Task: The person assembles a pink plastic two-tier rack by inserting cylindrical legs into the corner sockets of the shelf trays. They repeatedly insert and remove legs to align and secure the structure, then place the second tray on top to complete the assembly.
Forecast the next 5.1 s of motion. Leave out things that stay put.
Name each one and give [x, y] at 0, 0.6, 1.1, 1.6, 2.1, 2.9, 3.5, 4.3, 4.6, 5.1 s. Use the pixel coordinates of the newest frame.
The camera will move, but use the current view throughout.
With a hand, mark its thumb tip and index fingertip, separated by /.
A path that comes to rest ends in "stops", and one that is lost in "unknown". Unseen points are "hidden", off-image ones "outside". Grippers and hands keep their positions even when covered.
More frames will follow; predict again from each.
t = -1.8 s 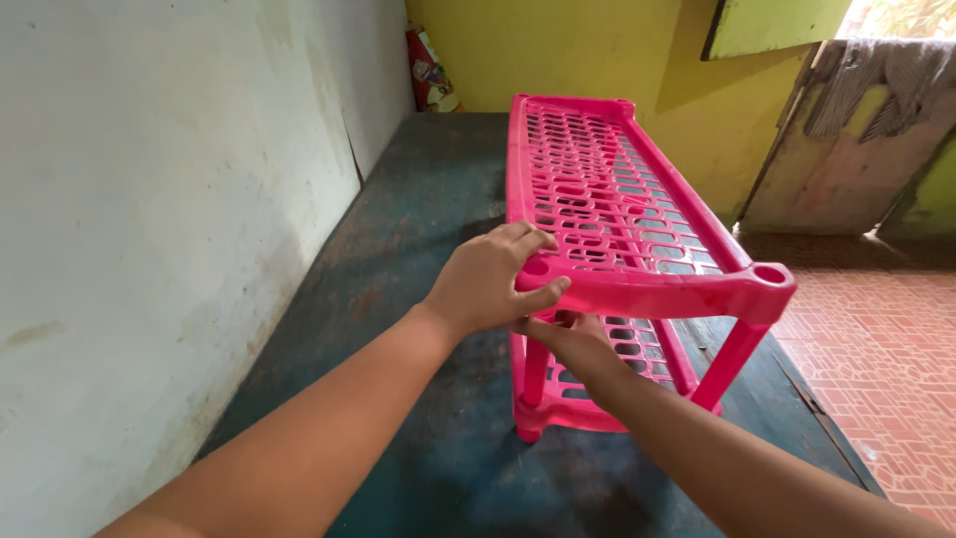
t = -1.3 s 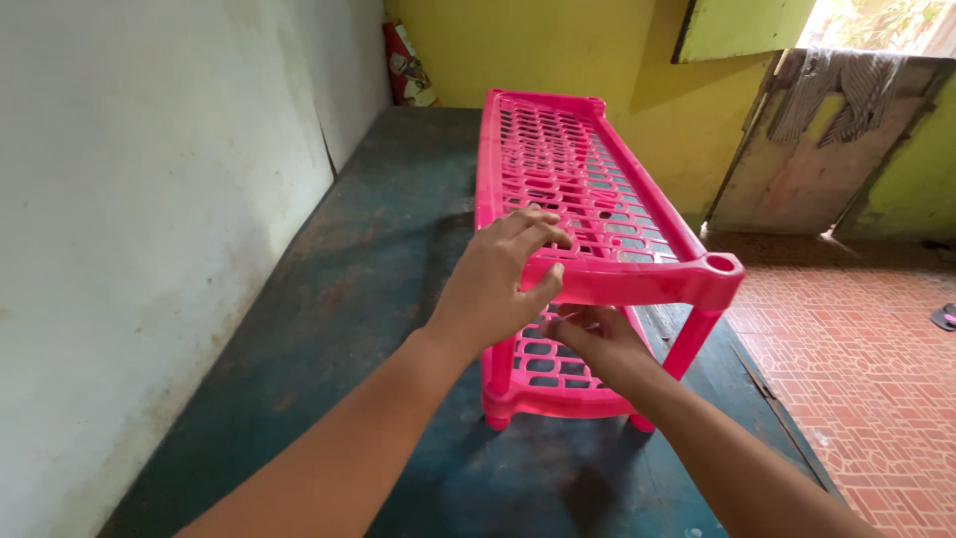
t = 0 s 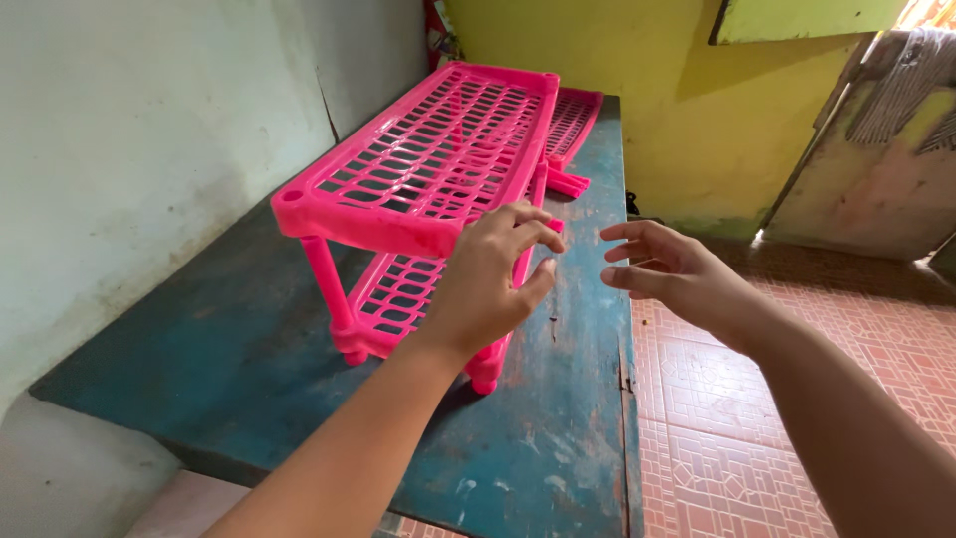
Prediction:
pink cylindrical rack leg: [554, 226] [554, 226] [554, 226] [554, 226] [554, 226] [554, 226] [554, 226] [527, 205] [533, 201] [554, 189]
pink lattice tray with upright legs: [436, 276] [436, 276] [436, 276] [436, 276] [436, 276] [436, 276] [436, 276] [436, 276] [451, 248] [451, 242]
left hand: [549, 269]/[552, 251] [608, 238]/[613, 225] [693, 218]/[696, 196] [748, 193]/[745, 173] [677, 153]/[676, 136] [573, 149]/[569, 140] [546, 186]/[540, 169] [529, 216]/[523, 191] [528, 212]/[525, 190] [522, 212]/[524, 194]
right hand: [610, 274]/[604, 239] [648, 242]/[637, 212] [741, 201]/[724, 175] [773, 173]/[753, 151] [717, 136]/[700, 117] [596, 126]/[583, 114] [535, 155]/[526, 140] [540, 214]/[544, 209] [546, 206]/[548, 206] [567, 197]/[572, 199]

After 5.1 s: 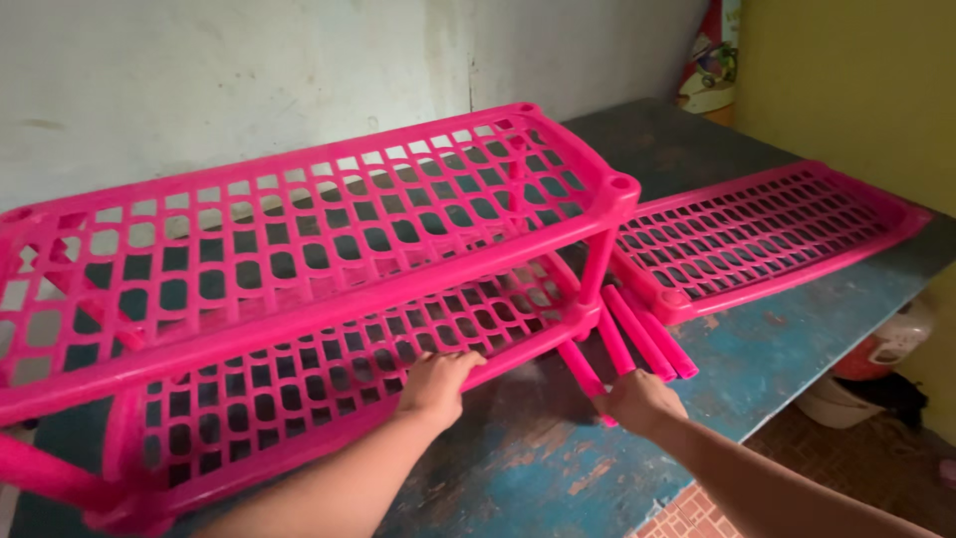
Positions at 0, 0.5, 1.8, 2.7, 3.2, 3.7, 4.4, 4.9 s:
pink plastic lattice shelf tray: [306, 239] [306, 239] [306, 239] [306, 239] [306, 239] [306, 239] [336, 223] [333, 224]
pink cylindrical rack leg: [583, 374] [636, 379] [660, 321] [676, 333] stops
pink lattice tray with upright legs: [351, 359] [349, 353] [370, 346] stops
left hand: [452, 387]/[482, 362] [457, 388]/[481, 362] [551, 383]/[552, 354] [600, 361]/[604, 332] [633, 269]/[637, 253] [600, 239]/[585, 208] [607, 243]/[588, 218] [611, 239]/[593, 214]
right hand: [595, 402]/[613, 407] [672, 411]/[682, 413] [663, 360]/[656, 359] [724, 360]/[710, 349] [691, 283]/[679, 271] [616, 244]/[609, 229] [609, 241]/[601, 228] [616, 233]/[594, 224]

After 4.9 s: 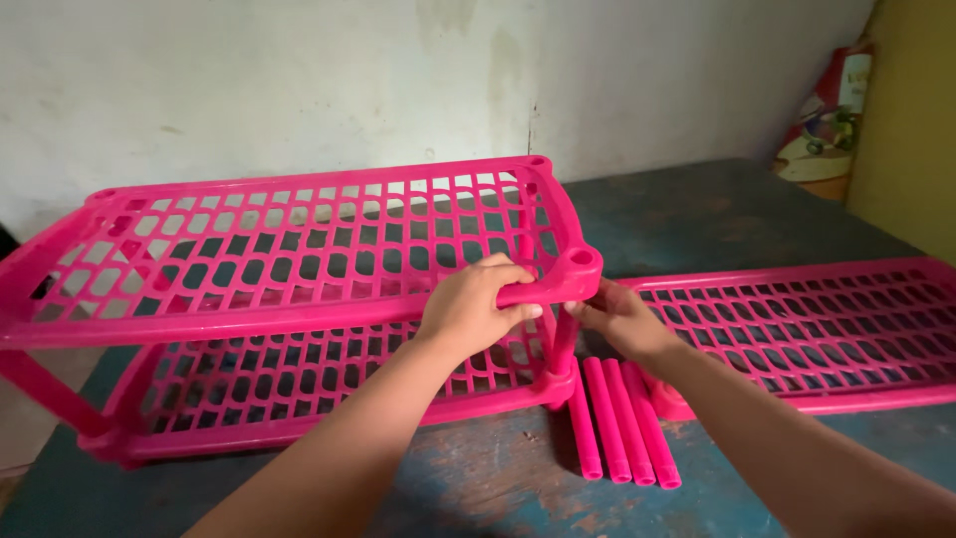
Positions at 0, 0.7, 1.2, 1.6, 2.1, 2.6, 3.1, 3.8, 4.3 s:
pink plastic lattice shelf tray: [314, 247] [320, 238] [312, 246] [304, 246] [297, 249] [274, 252] [255, 251] [356, 189] [624, 100]
left hand: [539, 311]/[531, 280] [546, 289]/[533, 259] [526, 307]/[530, 268] [455, 314]/[459, 284] [306, 348]/[314, 309] [233, 352]/[240, 317] [230, 343]/[240, 309] [299, 300]/[296, 263] [572, 229]/[564, 191]
right hand: [568, 303]/[556, 288] [571, 306]/[558, 293] [607, 254]/[579, 265] [599, 249]/[617, 227] [499, 292]/[514, 295] [395, 299]/[410, 329] [380, 289]/[366, 290] [539, 232]/[522, 241] [834, 163]/[789, 165]

